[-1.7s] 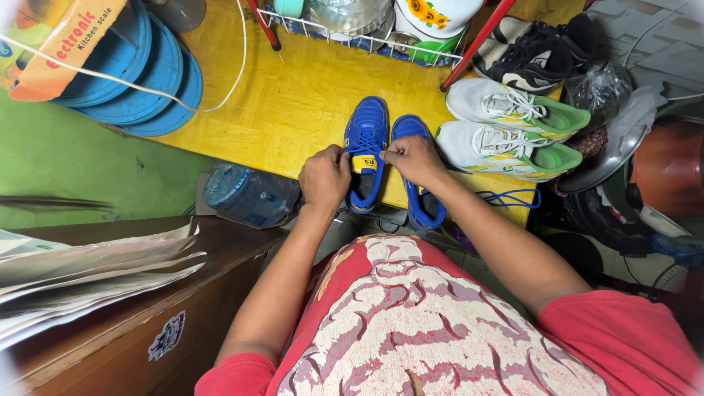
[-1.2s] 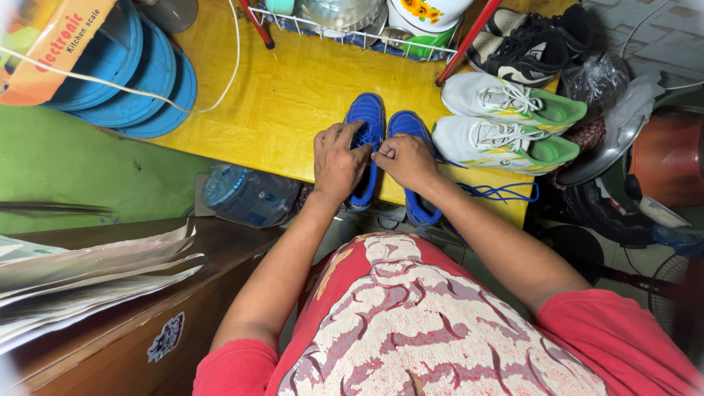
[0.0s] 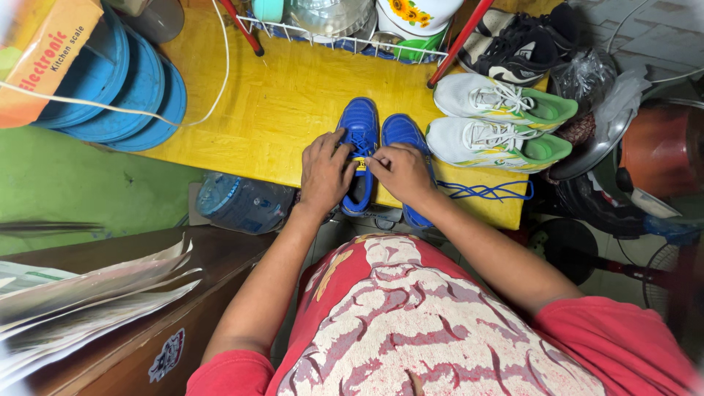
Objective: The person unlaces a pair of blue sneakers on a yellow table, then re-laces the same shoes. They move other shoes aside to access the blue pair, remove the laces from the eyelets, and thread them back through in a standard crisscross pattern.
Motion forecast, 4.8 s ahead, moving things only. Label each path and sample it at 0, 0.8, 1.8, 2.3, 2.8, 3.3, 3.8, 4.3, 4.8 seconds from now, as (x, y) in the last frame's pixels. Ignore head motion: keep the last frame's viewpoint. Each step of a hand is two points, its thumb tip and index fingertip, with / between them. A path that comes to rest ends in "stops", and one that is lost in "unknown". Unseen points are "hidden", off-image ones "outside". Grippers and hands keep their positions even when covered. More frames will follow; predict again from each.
blue sneaker: (410, 171) (417, 172) (468, 192) stops
left hand: (356, 165)/(350, 146) (349, 163)/(347, 146) (366, 164)/(360, 153) (354, 163)/(347, 160) (366, 170)/(373, 155) (354, 166)/(355, 160) (353, 169)/(339, 158) (359, 165)/(352, 168) (352, 166)/(345, 169)
right hand: (369, 162)/(378, 163) (435, 199)/(430, 171) (380, 178)/(395, 177) (381, 162)/(391, 169) (381, 163)/(391, 170) (385, 162)/(394, 170) (381, 164)/(391, 162) (371, 159)/(373, 156) (396, 153)/(399, 147)

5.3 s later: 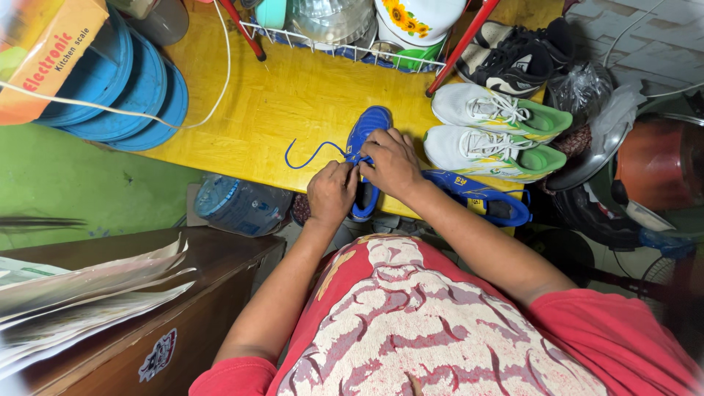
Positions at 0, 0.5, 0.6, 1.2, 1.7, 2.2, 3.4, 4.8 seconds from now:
blue shoelace: (352, 157) (356, 152) (360, 154) (347, 158) (344, 157) (357, 154) (355, 156) (370, 142)
left hand: (357, 169)/(351, 168) (354, 168)/(348, 170) (354, 169)/(347, 170) (351, 169)/(346, 167) (348, 171)/(344, 166) (346, 172)/(345, 167) (351, 172)/(345, 170) (369, 162)/(369, 152)
right hand: (363, 166)/(364, 157) (374, 162)/(377, 161) (384, 159)/(387, 156) (362, 170)/(362, 156) (365, 164)/(366, 164) (396, 153)/(399, 154) (368, 171)/(386, 167) (376, 162)/(384, 164)

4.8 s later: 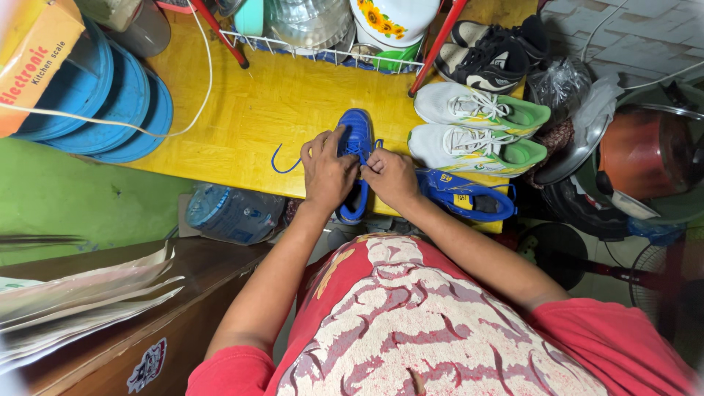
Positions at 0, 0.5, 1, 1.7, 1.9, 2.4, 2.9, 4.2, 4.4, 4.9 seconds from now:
blue shoelace: (355, 148) (336, 156) (350, 150) (332, 158) (332, 157) (351, 149) (347, 150) (311, 151) stops
left hand: (355, 168)/(355, 159) (315, 159)/(308, 151) (355, 172)/(357, 162) (324, 168)/(322, 160) (326, 169)/(320, 146) (356, 169)/(355, 161) (351, 170)/(349, 167) (291, 161)/(272, 147) (322, 167)/(299, 152) (336, 165)/(331, 170)

